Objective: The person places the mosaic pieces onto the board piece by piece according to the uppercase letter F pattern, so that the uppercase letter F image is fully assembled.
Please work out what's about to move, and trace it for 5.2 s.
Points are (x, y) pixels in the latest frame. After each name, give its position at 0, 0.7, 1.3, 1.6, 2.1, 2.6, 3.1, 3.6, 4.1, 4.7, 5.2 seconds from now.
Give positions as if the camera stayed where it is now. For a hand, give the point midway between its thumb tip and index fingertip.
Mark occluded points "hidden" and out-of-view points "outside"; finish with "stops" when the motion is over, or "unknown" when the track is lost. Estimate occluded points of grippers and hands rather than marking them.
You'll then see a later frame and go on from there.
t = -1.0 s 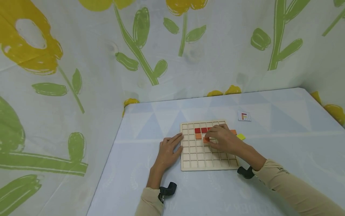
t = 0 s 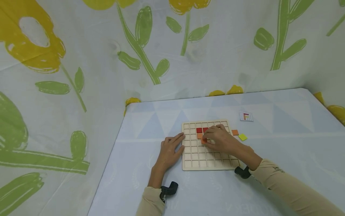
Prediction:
orange square tile: hidden (249, 149) (249, 149) (249, 149) hidden hidden hidden hidden (251, 150) (248, 148) (241, 147)
right hand: (203, 144) (200, 144) (201, 145) (202, 144) (214, 142) (227, 144) (240, 147) (246, 150) (248, 153) (247, 151) (240, 150)

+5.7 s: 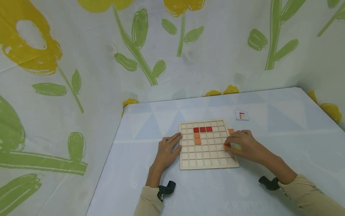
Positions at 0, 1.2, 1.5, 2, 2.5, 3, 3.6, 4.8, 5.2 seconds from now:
orange square tile: (227, 146) (216, 147) (214, 147) (212, 147) (209, 148) (206, 148) (200, 148) stops
right hand: (226, 150) (215, 150) (213, 149) (210, 150) (208, 150) (204, 150) (199, 151) (200, 151) (203, 153)

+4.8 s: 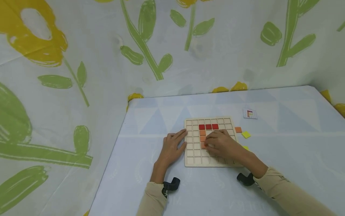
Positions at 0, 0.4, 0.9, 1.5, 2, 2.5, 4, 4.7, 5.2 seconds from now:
orange square tile: (238, 130) (238, 130) (238, 129) (238, 129) (239, 129) (238, 133) (219, 147) (213, 149) (209, 151)
right hand: (206, 149) (208, 151) (223, 136) (236, 131) (238, 131) (237, 136) (217, 150) (210, 153) (206, 153)

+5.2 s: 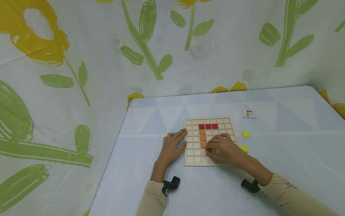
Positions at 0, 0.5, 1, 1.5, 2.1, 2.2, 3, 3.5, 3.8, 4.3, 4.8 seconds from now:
yellow square tile: (246, 134) (246, 134) (246, 134) (246, 134) (246, 134) (246, 134) (247, 134) (246, 135) (245, 135) (239, 134) (230, 136)
right hand: (206, 153) (203, 154) (203, 155) (209, 149) (229, 139) (231, 138) (245, 135) (246, 136) (246, 136) (239, 136) (230, 138)

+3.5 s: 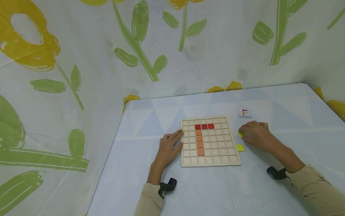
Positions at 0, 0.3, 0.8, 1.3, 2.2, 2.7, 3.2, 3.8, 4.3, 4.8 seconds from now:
yellow square tile: (241, 134) (240, 134) (234, 134) (225, 136) (216, 137) (210, 137) (206, 139) stops
right hand: (242, 136) (241, 135) (235, 135) (225, 138) (216, 139) (210, 139) (206, 140) (205, 141) (210, 140) (224, 141)

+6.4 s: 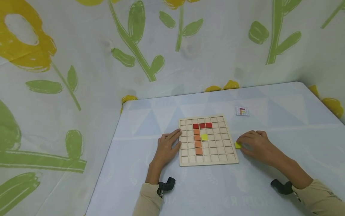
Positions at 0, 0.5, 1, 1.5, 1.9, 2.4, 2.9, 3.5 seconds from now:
yellow square tile: (238, 145) (234, 141) (230, 138) (225, 137) (222, 136) (218, 136) (216, 135) (213, 136)
right hand: (239, 147) (236, 142) (232, 140) (227, 138) (224, 138) (220, 138) (217, 137) (214, 138)

